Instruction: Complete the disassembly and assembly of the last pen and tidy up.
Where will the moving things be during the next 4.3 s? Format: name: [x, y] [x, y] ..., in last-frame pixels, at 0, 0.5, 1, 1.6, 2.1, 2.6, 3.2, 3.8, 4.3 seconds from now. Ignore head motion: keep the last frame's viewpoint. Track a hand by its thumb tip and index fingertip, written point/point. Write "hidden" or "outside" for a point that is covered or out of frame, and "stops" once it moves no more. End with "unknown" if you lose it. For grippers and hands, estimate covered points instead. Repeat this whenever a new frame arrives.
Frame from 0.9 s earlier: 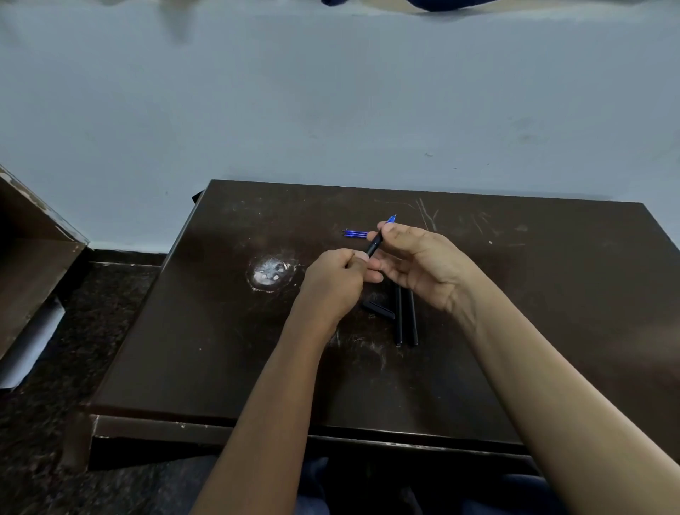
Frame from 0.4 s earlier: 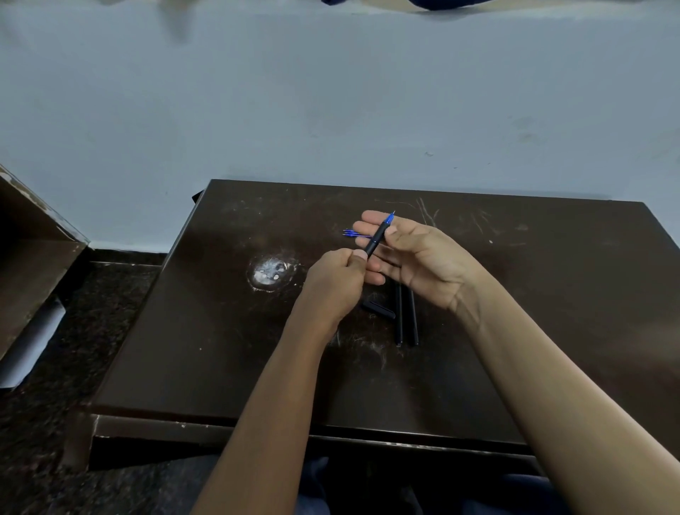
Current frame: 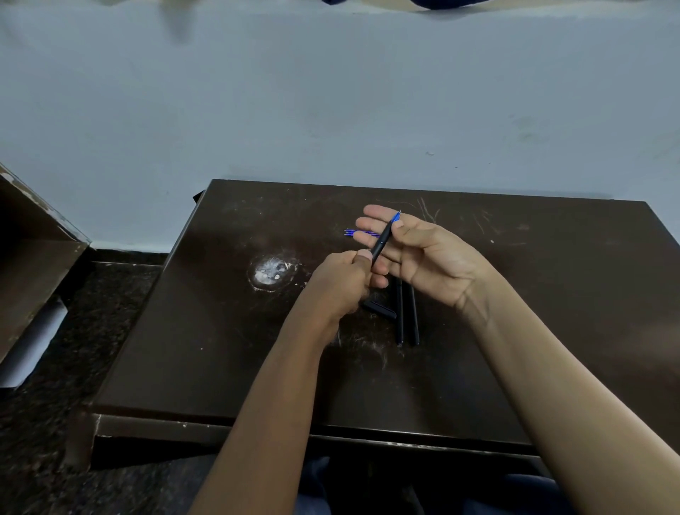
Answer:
black pen with blue tip: [373, 258] [380, 256] [371, 254] [359, 253] [345, 259] [353, 265] [355, 274] [364, 276] [380, 284]
black pen cap: [379, 309] [379, 309] [379, 309] [379, 306] [394, 243] [394, 240] [380, 261] [380, 259] [387, 269]
left hand: [366, 250]/[385, 271] [376, 250]/[391, 269] [358, 242]/[372, 270] [343, 252]/[362, 264] [339, 259]/[353, 266] [348, 262]/[360, 269] [345, 266]/[359, 278] [357, 272]/[356, 281] [380, 277]/[371, 283]
right hand: [386, 227]/[366, 211] [393, 222]/[370, 208] [379, 225]/[374, 222] [371, 314]/[378, 292] [396, 252]/[399, 244] [393, 247]/[384, 234] [378, 260]/[368, 259] [423, 268]/[427, 257] [407, 296]/[417, 263]

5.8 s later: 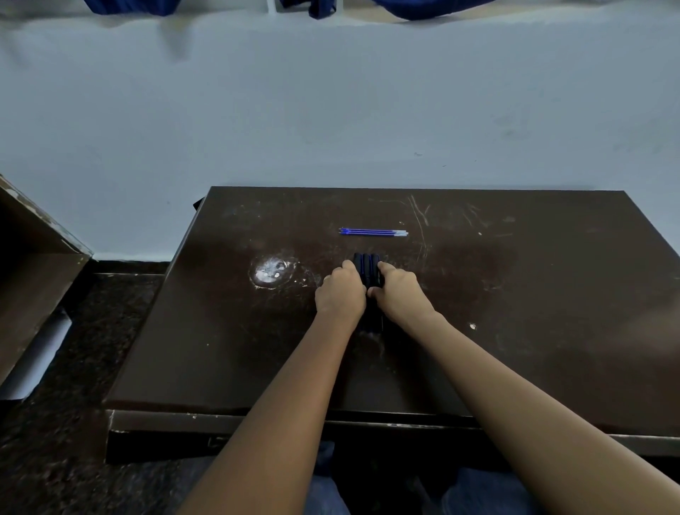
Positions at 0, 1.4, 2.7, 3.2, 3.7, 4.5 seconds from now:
bunch of blue pen refills: [373, 231] [378, 243] [446, 285] stops
left hand: [361, 284]/[347, 272] [378, 267]/[361, 257] [466, 331]/[443, 267] [464, 323]/[443, 266] stops
right hand: [371, 288]/[380, 263] [401, 242]/[389, 237] [454, 278]/[454, 285] stops

